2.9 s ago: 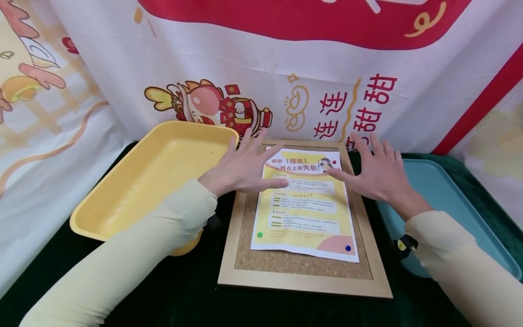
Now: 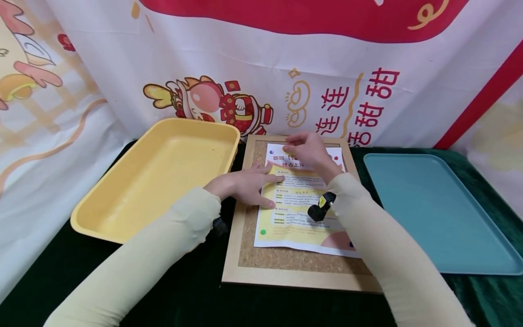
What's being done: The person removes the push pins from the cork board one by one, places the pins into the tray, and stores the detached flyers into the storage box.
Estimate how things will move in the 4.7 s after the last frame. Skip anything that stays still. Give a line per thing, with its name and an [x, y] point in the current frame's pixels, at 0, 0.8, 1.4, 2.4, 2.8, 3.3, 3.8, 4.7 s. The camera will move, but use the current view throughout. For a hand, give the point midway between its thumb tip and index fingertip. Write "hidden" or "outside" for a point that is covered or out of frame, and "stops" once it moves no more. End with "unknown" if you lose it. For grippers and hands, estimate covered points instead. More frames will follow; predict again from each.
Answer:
right hand: [281, 144] [272, 149] [270, 150] stops

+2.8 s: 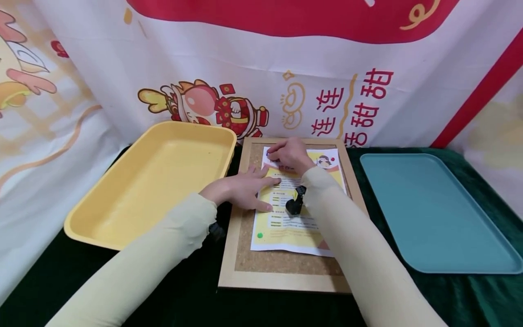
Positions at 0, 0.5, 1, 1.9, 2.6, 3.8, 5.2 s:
right hand: [265, 154] [264, 154] [264, 155] [266, 155] [269, 155] [287, 152] [339, 146]

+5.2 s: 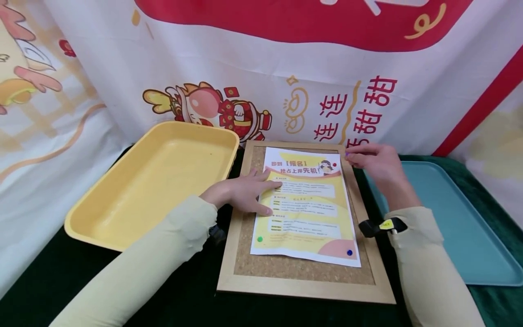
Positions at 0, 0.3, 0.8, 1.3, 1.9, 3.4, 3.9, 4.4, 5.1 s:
purple push pin: [347, 152] [353, 152] [359, 151] [360, 152] hidden hidden hidden hidden hidden
right hand: [341, 151] [350, 149] [355, 146] [358, 146] [369, 147] unknown

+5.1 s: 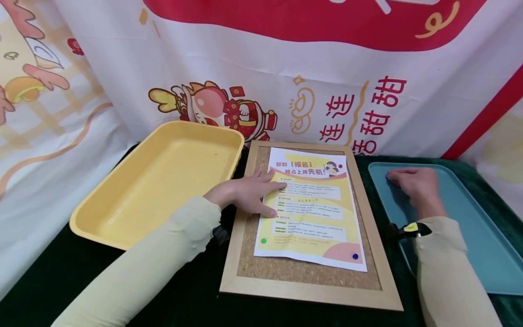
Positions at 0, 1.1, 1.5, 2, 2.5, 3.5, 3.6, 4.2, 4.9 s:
right hand: [387, 173] [383, 158] [369, 153] [349, 158] [339, 164] [335, 165] stops

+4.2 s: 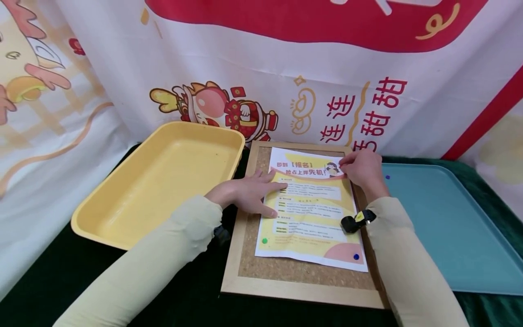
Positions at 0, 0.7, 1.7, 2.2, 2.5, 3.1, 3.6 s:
right hand: [335, 165] [335, 166] [336, 167] [340, 170] [340, 169] [342, 167] [350, 162]

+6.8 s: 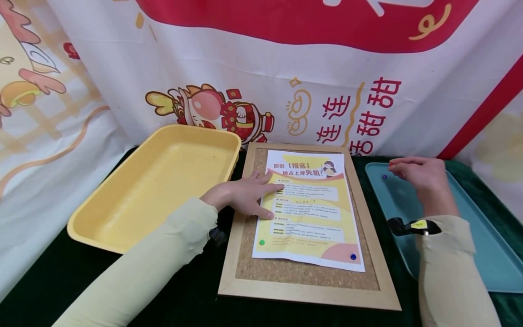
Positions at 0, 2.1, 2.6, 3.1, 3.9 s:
right hand: [389, 160] [389, 176] stops

